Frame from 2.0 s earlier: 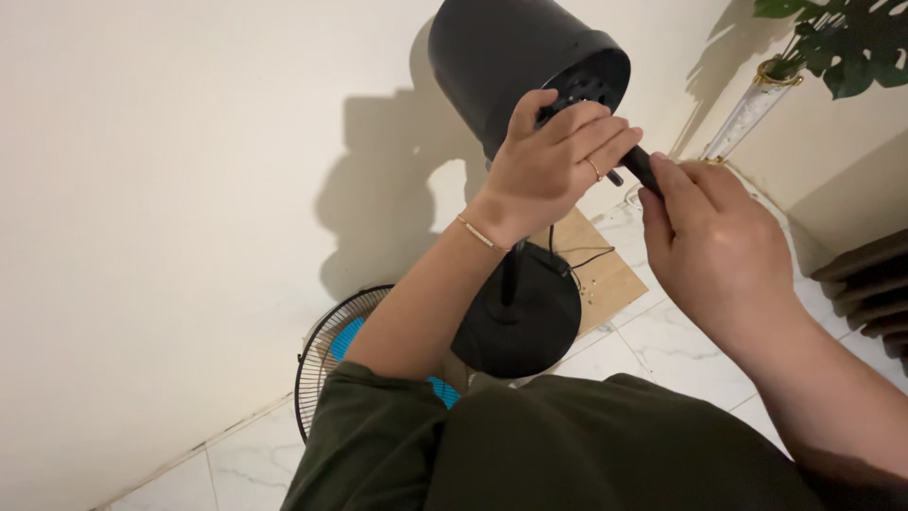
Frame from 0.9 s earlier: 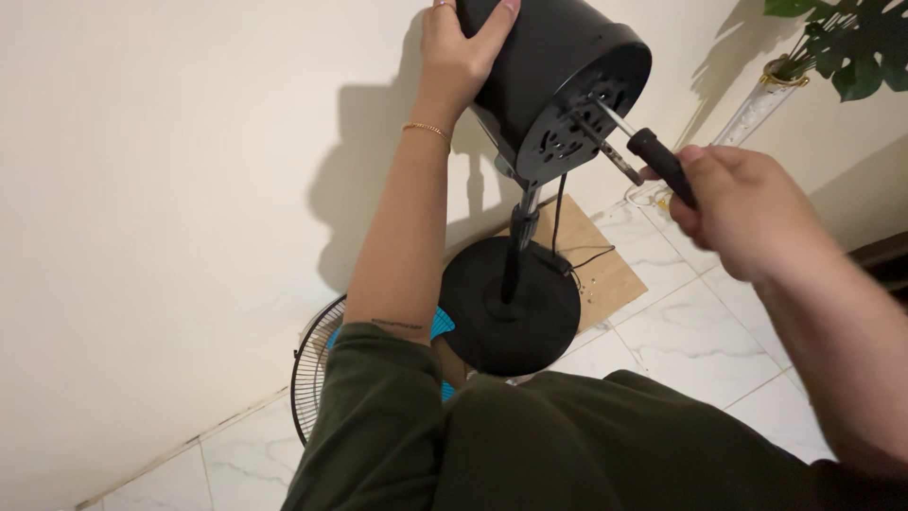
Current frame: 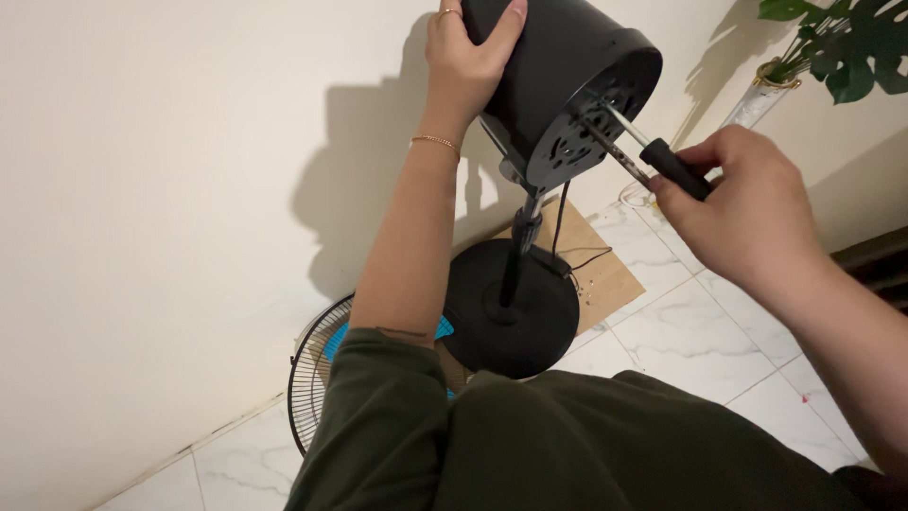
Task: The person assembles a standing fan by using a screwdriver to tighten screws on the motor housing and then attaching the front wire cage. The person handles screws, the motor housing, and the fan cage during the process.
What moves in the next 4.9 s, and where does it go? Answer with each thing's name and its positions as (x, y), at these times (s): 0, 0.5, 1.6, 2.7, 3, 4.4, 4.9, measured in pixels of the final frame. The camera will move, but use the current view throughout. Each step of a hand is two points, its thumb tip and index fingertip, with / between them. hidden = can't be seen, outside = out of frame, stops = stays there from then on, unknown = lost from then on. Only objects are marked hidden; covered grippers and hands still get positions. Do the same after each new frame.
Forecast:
left hand: (517, 12)/outside (517, 17)/outside (522, 21)/(482, 3) (520, 16)/(487, 3) (523, 19)/(490, 3) outside outside
right hand: (661, 186)/(693, 168) (654, 179)/(684, 163) (674, 167)/(673, 150) (674, 191)/(697, 162) (674, 178)/(709, 117) (645, 174)/(669, 156) (677, 161)/(669, 157)

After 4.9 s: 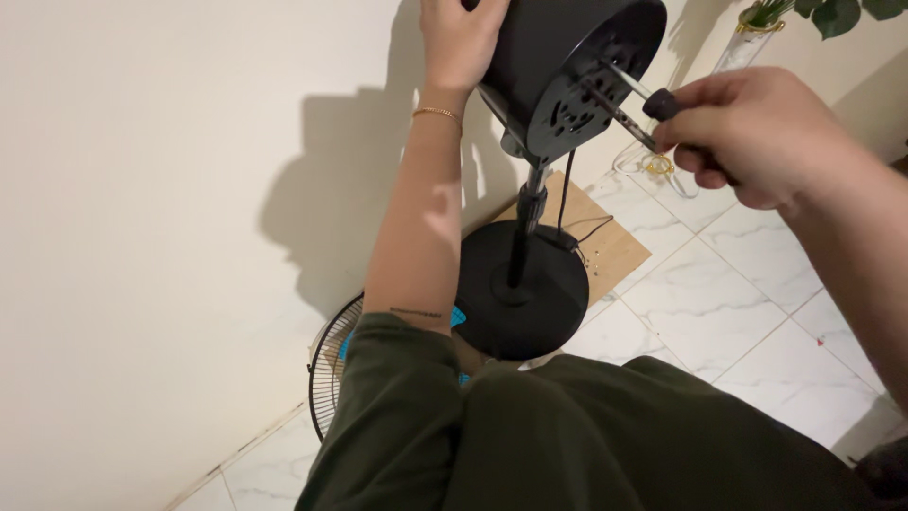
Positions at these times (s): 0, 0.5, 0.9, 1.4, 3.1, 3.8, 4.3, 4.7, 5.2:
black-handled screwdriver: (661, 106) (667, 103) (672, 98) (650, 117) (762, 294) (764, 342) (771, 354) (756, 330) (768, 275)
black fan motor housing: (567, 54) (573, 51) (573, 39) (560, 38) (585, 94) stops
left hand: outside outside outside outside (473, 305)/(463, 302) (615, 342)/(614, 343) (617, 337)/(613, 338) (662, 321)/(655, 320) (709, 257)/(706, 248)
right hand: (674, 126)/(666, 124) (663, 119)/(659, 133) (670, 111)/(685, 120) (650, 91)/(631, 141) (750, 298)/(751, 312) (756, 347)/(755, 349) (762, 358)/(760, 362) (755, 338)/(744, 336) (774, 285)/(746, 268)

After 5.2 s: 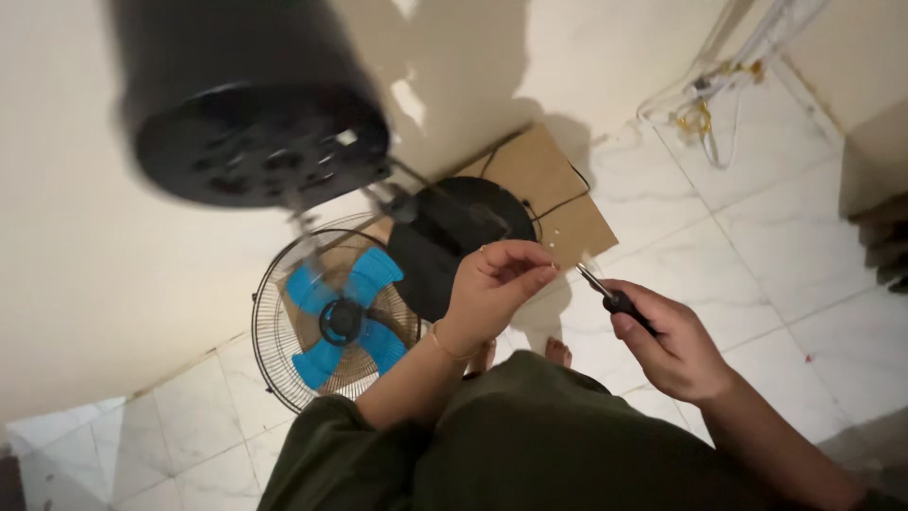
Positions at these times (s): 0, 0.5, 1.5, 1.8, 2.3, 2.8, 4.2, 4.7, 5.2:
black-handled screwdriver: (617, 301) (547, 330) (466, 309) (418, 287) (398, 266) (388, 256) (334, 203) (314, 200) (286, 167)
black fan motor housing: (248, 92) (248, 92) (248, 92) (248, 92) (248, 92) (248, 92) hidden hidden outside
small silver screw: (558, 265) (459, 327) (342, 322) (296, 284) (327, 218) (323, 204) (257, 103) (242, 115) (198, 82)
left hand: (546, 275)/(547, 263) (446, 337)/(446, 323) (335, 327)/(335, 316) (296, 301)/(308, 280) (324, 235)/(344, 214) (317, 229)/(339, 202) unknown
right hand: (616, 318)/(599, 286) (553, 345)/(532, 302) (466, 330)/(446, 289) (424, 309)/(404, 286) (400, 291)/(393, 253) (389, 281)/(392, 255) (324, 229)/(345, 205) (313, 235)/(340, 210) (287, 187)/(305, 147)

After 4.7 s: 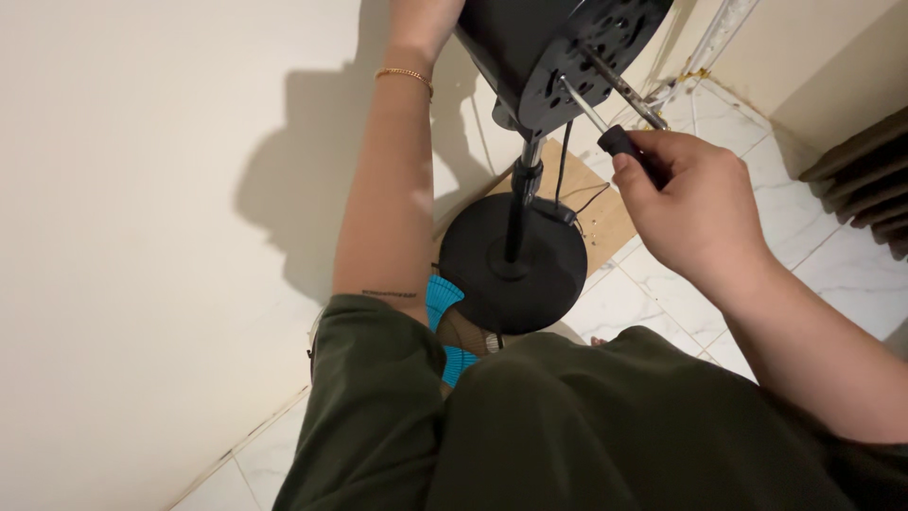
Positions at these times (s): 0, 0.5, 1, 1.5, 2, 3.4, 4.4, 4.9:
black-handled screwdriver: (616, 142) (613, 107) (602, 109) (613, 120) (611, 142) (592, 149) (579, 149) (582, 141)
black fan motor housing: hidden (554, 4) (550, 5) outside stops
small silver screw: (563, 80) (549, 50) (546, 54) (558, 61) (557, 81) (540, 92) (526, 97) (531, 84)
right hand: (624, 167)/(629, 153) (632, 112)/(625, 92) (615, 139)/(637, 94) (641, 129)/(667, 108) (626, 169)/(663, 131) (620, 223)/(642, 173) (628, 208)/(651, 217) (610, 215)/(636, 182)

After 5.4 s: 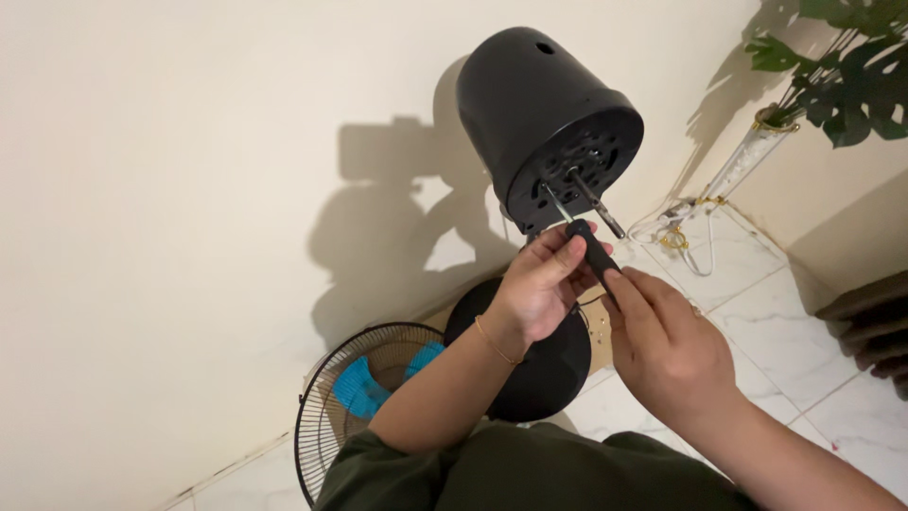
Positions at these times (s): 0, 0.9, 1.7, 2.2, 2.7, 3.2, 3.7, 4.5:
black fan motor housing: (548, 122) (548, 122) (548, 122) (548, 122) (544, 123) (547, 124) (532, 141) (532, 141)
small silver screw: (545, 186) (534, 185) (526, 184) (540, 184) (540, 183) (543, 181) (545, 187) (532, 193)
left hand: (573, 240)/(589, 230) (561, 240)/(580, 216) (565, 233)/(574, 213) (456, 138)/(458, 162) (484, 59)/(469, 59) (483, 62)/(467, 53) (558, 250)/(571, 247) (568, 233)/(572, 235)
right hand: (607, 302)/(615, 271) (595, 279)/(624, 280) (594, 267)/(625, 288) (591, 268)/(629, 276) (611, 237)/(600, 270) (602, 253)/(589, 265) (620, 244)/(599, 272) (591, 286)/(618, 292)

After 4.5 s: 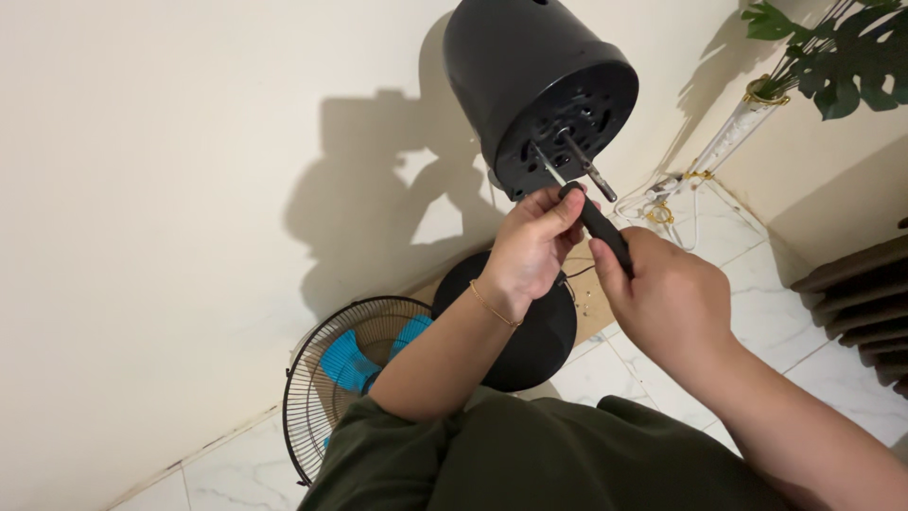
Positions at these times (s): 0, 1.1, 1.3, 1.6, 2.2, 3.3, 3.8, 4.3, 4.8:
black-handled screwdriver: (576, 197) (579, 230) (604, 252) (736, 252) (643, 319) (581, 320) (614, 310) (682, 291) (653, 288)
small silver screw: hidden hidden hidden hidden hidden hidden hidden (656, 294) (600, 259)
left hand: (572, 194)/(576, 197) (530, 167)/(563, 167) (516, 165)/(552, 163) (526, 204)/(548, 200) (577, 361)/(580, 359) (581, 393)/(579, 393) (596, 360)/(592, 354) (660, 292)/(658, 274) (596, 267)/(594, 255)
right hand: (595, 249)/(623, 255) (613, 270)/(599, 296) (666, 287)/(626, 300) (739, 322)/(709, 295) (635, 323)/(632, 325) (585, 323)/(579, 316) (600, 310)/(598, 313) (656, 302)/(645, 307) (665, 306)/(642, 289)

